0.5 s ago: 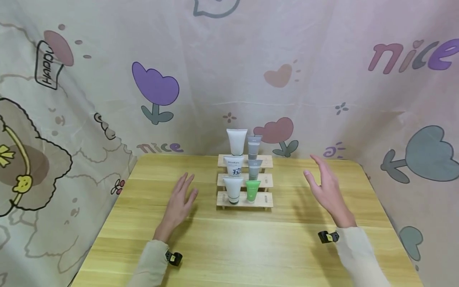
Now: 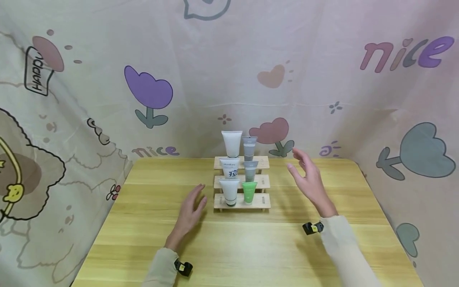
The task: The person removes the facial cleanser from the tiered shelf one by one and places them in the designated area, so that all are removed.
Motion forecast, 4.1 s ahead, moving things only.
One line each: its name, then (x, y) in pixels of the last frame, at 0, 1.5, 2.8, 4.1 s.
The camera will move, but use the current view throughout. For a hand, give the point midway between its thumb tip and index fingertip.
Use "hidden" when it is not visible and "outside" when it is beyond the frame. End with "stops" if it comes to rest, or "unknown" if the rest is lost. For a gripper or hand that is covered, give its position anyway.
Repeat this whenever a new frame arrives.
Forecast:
gray tube with white cap: (249, 149) (249, 149) (252, 149) (280, 157)
left hand: (199, 194) (212, 203) stops
right hand: (288, 157) (252, 142) (253, 145) (283, 149)

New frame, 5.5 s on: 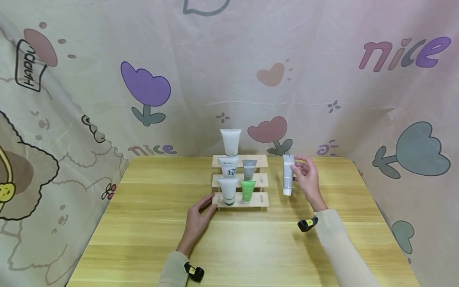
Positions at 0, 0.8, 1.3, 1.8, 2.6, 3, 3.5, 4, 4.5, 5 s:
gray tube with white cap: (288, 175) (283, 176) (280, 177) (279, 178) stops
right hand: (291, 162) (284, 167) (280, 167) (277, 169) (276, 172) (278, 172) (285, 171) (286, 167) (285, 159) (277, 153)

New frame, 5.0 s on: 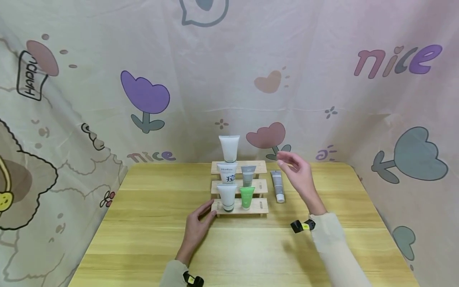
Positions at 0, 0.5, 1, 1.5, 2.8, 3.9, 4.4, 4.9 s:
white tube with dark green cap: (229, 151) (229, 151) (229, 151) (229, 151) (229, 150) (247, 143) (266, 148) (280, 159)
right hand: (276, 158) (267, 154) (254, 149) (240, 144) (227, 141) (249, 136) (270, 136) (284, 145)

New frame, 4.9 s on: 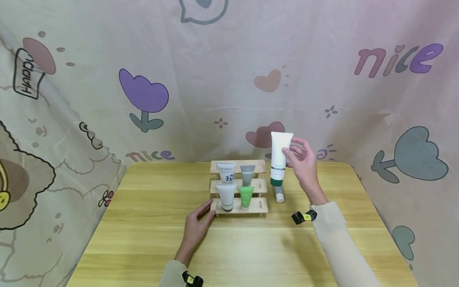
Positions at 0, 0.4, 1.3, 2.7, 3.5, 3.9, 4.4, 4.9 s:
white tube with dark green cap: (280, 159) (286, 169) (296, 184) (295, 185) (296, 187) stops
right hand: (284, 144) (290, 154) (300, 172) (296, 173) (299, 175) (301, 176) (303, 172) (297, 169)

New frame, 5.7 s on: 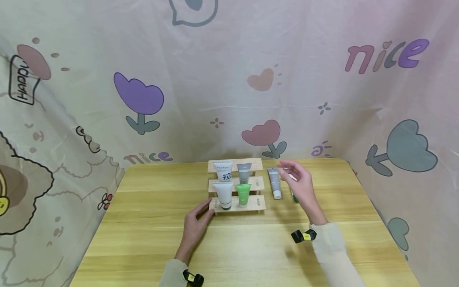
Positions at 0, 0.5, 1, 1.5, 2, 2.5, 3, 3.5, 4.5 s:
gray tube with white cap: (244, 175) (244, 175) (244, 175) (244, 175) (243, 174) (244, 173) (251, 169) (259, 167) (277, 172)
right hand: (277, 168) (263, 168) (251, 167) (244, 168) (243, 171) (243, 171) (251, 166) (260, 163) (280, 168)

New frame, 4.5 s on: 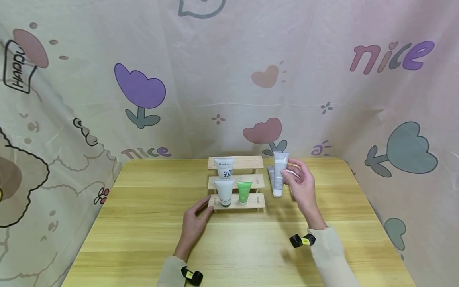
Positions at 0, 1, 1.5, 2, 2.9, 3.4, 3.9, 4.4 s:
gray tube with white cap: (279, 171) (300, 179) (309, 180) (315, 179) (316, 183) stops
right hand: (282, 166) (303, 173) (310, 175) (316, 175) (316, 178) (314, 178) (317, 178) (319, 179)

